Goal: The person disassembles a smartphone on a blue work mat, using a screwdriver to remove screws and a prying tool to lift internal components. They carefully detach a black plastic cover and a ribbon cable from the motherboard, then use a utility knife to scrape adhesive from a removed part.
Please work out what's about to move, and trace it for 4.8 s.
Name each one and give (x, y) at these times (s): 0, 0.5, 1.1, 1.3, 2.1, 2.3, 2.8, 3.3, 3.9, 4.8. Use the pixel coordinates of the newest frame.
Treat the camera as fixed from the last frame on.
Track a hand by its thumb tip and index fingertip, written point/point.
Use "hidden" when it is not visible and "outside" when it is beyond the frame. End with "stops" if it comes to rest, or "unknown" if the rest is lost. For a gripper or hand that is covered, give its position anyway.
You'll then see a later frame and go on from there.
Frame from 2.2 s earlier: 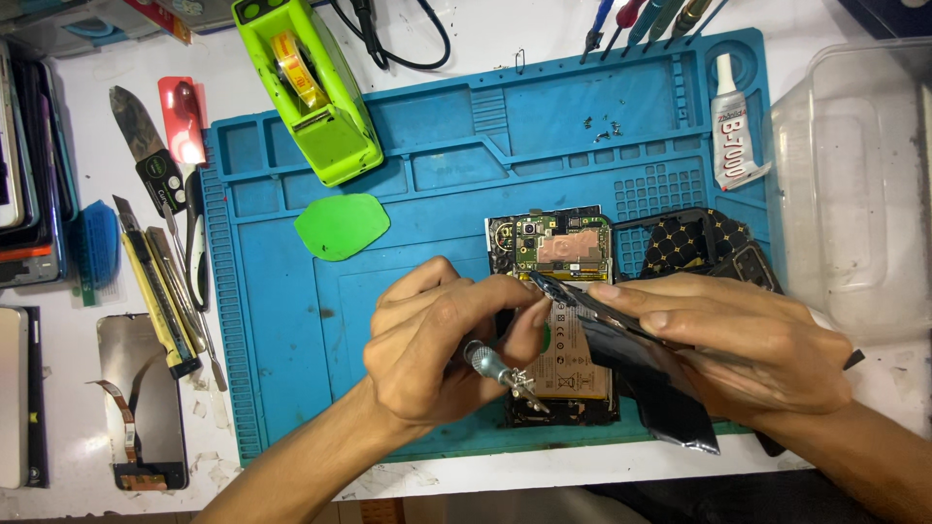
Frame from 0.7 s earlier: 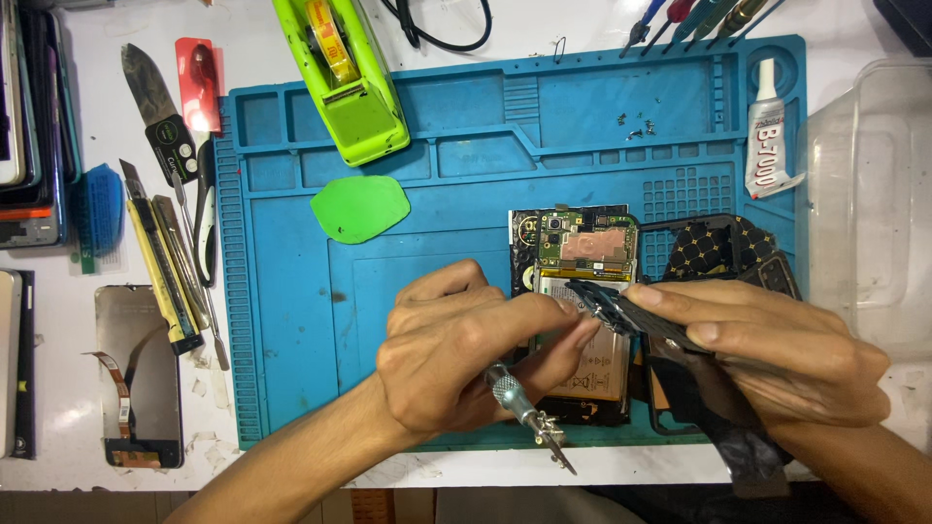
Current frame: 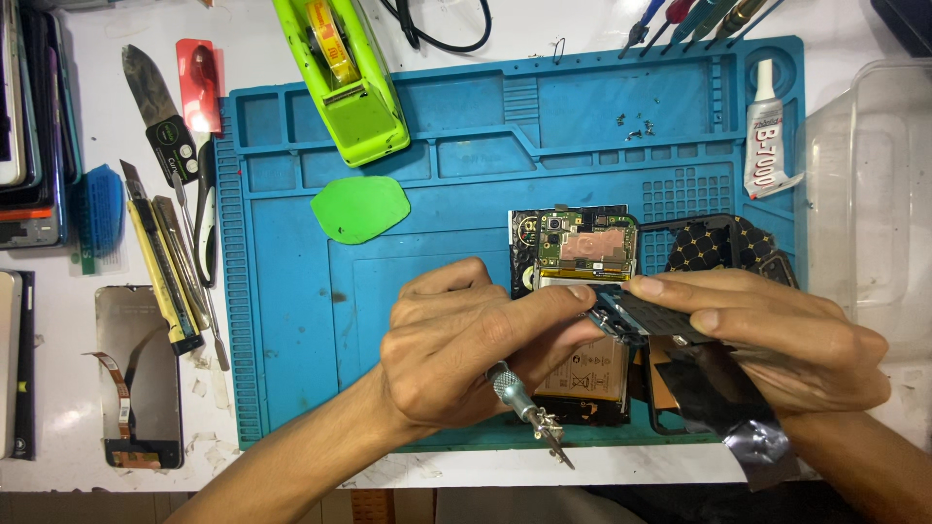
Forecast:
silver precision screwdriver: (514, 394) (507, 381) (503, 350) (503, 341) (501, 337) (519, 337) (537, 346) (548, 405) (511, 298) (530, 325)
black plastic motherboard cover with film flap: (648, 319) (647, 317) (650, 298) (644, 298) (643, 294) (633, 288) (634, 306) (637, 333) (656, 304) (651, 294)
left hand: (595, 325)/(579, 290) (590, 323)/(578, 298) (586, 302)/(569, 275) (579, 291)/(570, 273) (583, 291)/(576, 270) (599, 309)/(565, 267) (575, 292)/(580, 263) (560, 335)/(582, 293) (588, 298)/(592, 298) (596, 298)/(599, 283)
right hand: (661, 360)/(700, 312) (730, 350)/(688, 326) (651, 307)/(696, 270) (653, 312)/(701, 298) (636, 308)/(676, 286) (633, 303)/(687, 291) (654, 322)/(657, 295) (689, 386)/(655, 331) (698, 327)/(692, 310) (605, 314)/(618, 280)

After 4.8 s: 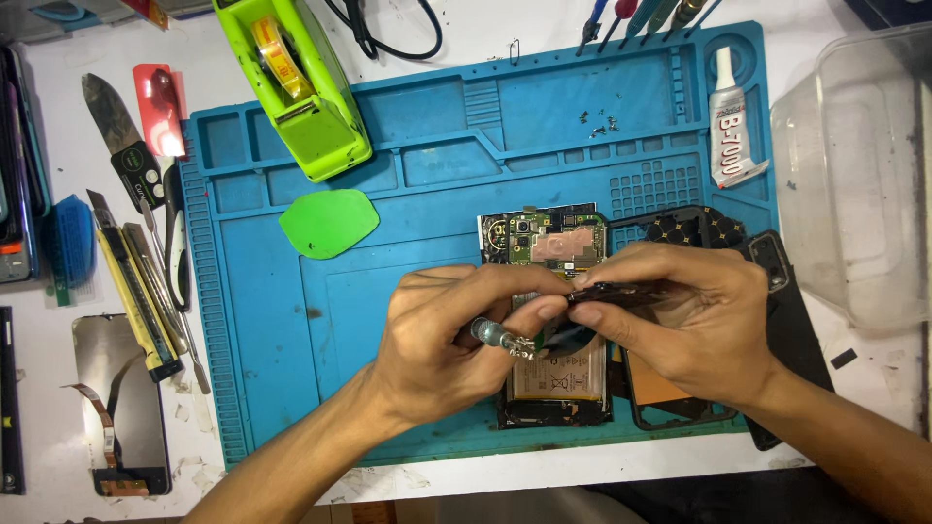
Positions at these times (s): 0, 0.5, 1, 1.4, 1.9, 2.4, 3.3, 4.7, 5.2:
silver precision screwdriver: (492, 333) (504, 353) (523, 385) (535, 428) (545, 409) (577, 294) (566, 299) (573, 297) (573, 298)
black plastic motherboard cover with film flap: (615, 294) (624, 301) (632, 314) (637, 334) (633, 313) (653, 247) (662, 266) (671, 251) (671, 254)
left hand: (555, 303)/(558, 287) (562, 315)/(563, 304) (566, 328)/(570, 310) (546, 364)/(583, 328) (551, 362)/(569, 316) (575, 304)/(571, 268) (573, 316)/(554, 294) (573, 311)/(563, 288) (572, 309)/(565, 289)
right hand: (575, 315)/(585, 280) (584, 324)/(592, 299) (576, 344)/(596, 314) (592, 358)/(608, 337) (583, 338)/(601, 318) (637, 255)/(654, 233) (649, 252)/(648, 248) (650, 241)/(748, 221) (656, 249)/(762, 239)

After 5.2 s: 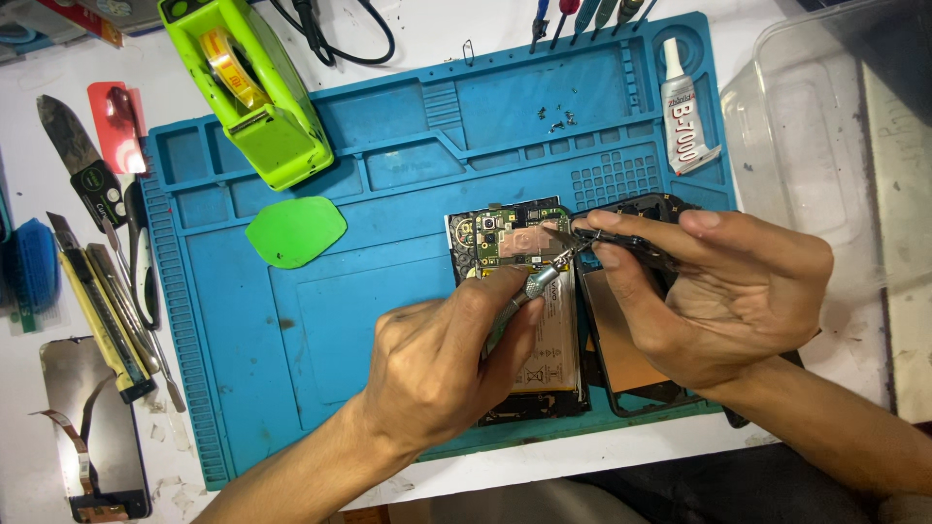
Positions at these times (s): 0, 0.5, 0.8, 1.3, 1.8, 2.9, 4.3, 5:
silver precision screwdriver: (530, 290) (534, 291) (531, 295) (532, 293) (531, 289) (531, 279) (537, 302) (539, 306)
black plastic motherboard cover with film flap: (623, 240) (624, 243) (624, 246) (625, 245) (624, 245) (622, 246) (612, 256) (611, 251)
left hand: (530, 300)/(521, 281) (539, 309)/(521, 288) (546, 308)/(507, 286) (540, 313)/(515, 282) (535, 308)/(517, 291) (538, 299)/(515, 279) (539, 307)/(515, 290) (563, 338)/(516, 282)
right hand: (610, 237)/(704, 220) (608, 237)/(698, 221) (609, 233)/(691, 216) (610, 228)/(646, 223) (604, 231)/(702, 223) (601, 232)/(638, 212) (612, 264)/(625, 297) (614, 280)/(632, 280)

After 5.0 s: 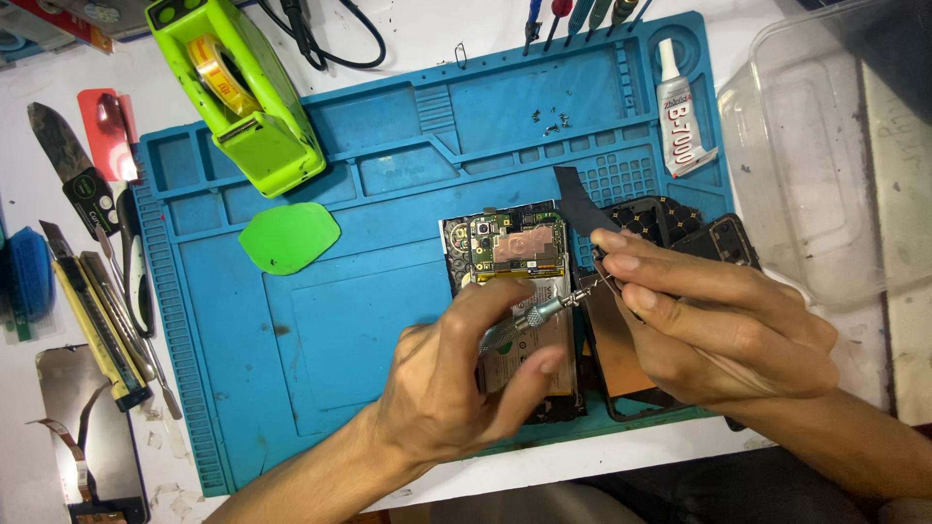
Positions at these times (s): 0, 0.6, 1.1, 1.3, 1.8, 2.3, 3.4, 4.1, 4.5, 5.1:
silver precision screwdriver: (533, 316) (540, 336) (537, 316) (477, 281) (390, 224) (415, 232) (421, 248) (452, 269) (446, 268) (455, 277)
black plastic motherboard cover with film flap: (606, 259) (609, 262) (595, 265) (578, 248) (535, 256) (511, 258) (514, 249) (515, 238) (504, 228) (515, 236)
left hand: (557, 348)/(509, 291) (549, 351)/(529, 312) (525, 333)/(534, 308) (485, 307)/(481, 271) (405, 234)/(382, 235) (428, 242)/(417, 231) (432, 249)/(433, 231) (465, 268)/(470, 240) stops
right hand: (609, 288)/(626, 290) (612, 331)/(620, 311) (595, 313)/(619, 306) (561, 251)/(589, 238) (507, 262)/(474, 218) (483, 260)/(467, 233) (506, 283)/(494, 191) (518, 267)/(512, 229) (534, 245)/(520, 218) (567, 315)/(518, 203)

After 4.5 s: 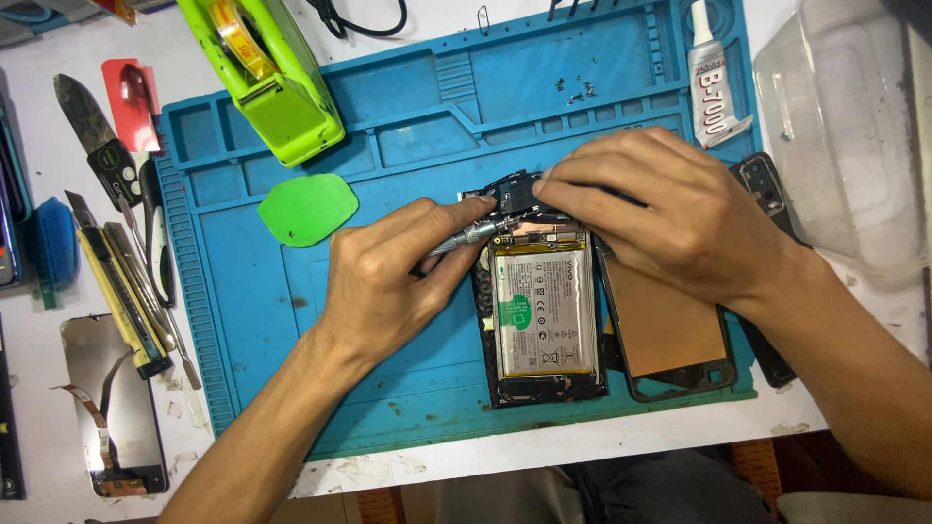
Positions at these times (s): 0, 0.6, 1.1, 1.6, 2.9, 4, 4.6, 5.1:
silver precision screwdriver: (466, 237) (475, 248) (452, 243) (445, 218) (458, 228) hidden hidden hidden
black plastic motherboard cover with film flap: (527, 196) (538, 203) (537, 209) (542, 211) (544, 217) (572, 239) (564, 240) (580, 244)
left hand: (481, 236)/(488, 203) (482, 242)/(492, 204) (463, 236)/(476, 195) (459, 216)/(459, 215) (456, 237)/(453, 228) (466, 215)/(480, 269) (462, 222)/(492, 253) (479, 203)/(497, 260)
right hand: (557, 215)/(544, 184) (593, 283)/(543, 167) (544, 233)/(540, 180) (534, 237)/(520, 207) (546, 248)/(506, 234) (572, 281)/(540, 268) (564, 285)/(529, 266) (571, 288)/(551, 271)

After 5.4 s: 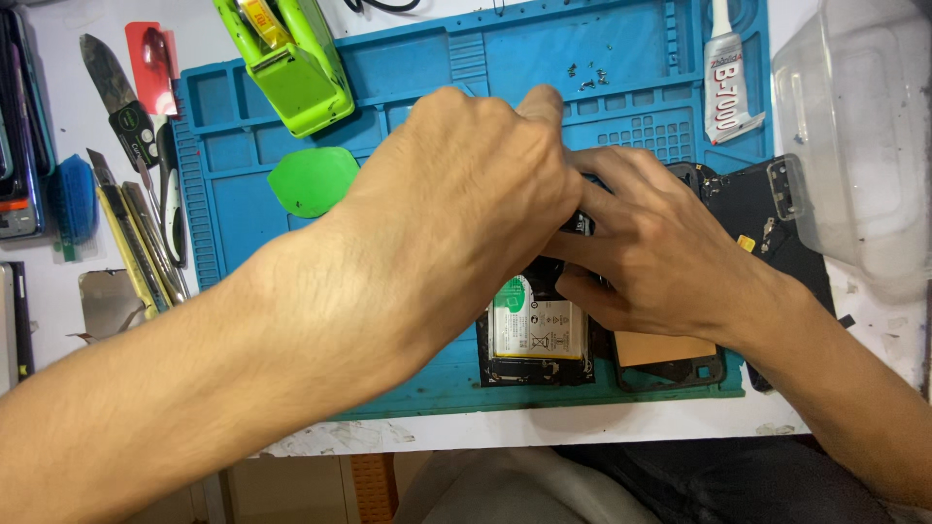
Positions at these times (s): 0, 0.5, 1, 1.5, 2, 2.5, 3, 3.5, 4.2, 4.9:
silver precision screwdriver: hidden hidden hidden hidden hidden hidden (474, 193) (437, 219) (424, 243) (403, 279)
black plastic motherboard cover with film flap: (577, 226) (567, 220) (576, 225) (576, 224) (572, 220) (563, 219) (545, 208) (536, 198) (530, 201) (542, 221)
left hand: (480, 187)/(490, 239) (483, 168)/(486, 219) (472, 199)/(487, 234) (484, 186)/(485, 233) (471, 198)/(492, 210) (463, 196)/(491, 207) (459, 203)/(419, 204) (436, 237)/(393, 241) (475, 223)/(466, 184) (480, 253)/(487, 215)
right hand: (564, 267)/(531, 249) (561, 262)/(528, 242) (559, 265)/(536, 248) (563, 265)/(527, 246) (559, 262)/(528, 238) (559, 266)/(518, 236) (560, 236)/(513, 218) (539, 221)/(547, 168) (527, 272)/(550, 188) (577, 191)/(584, 179)

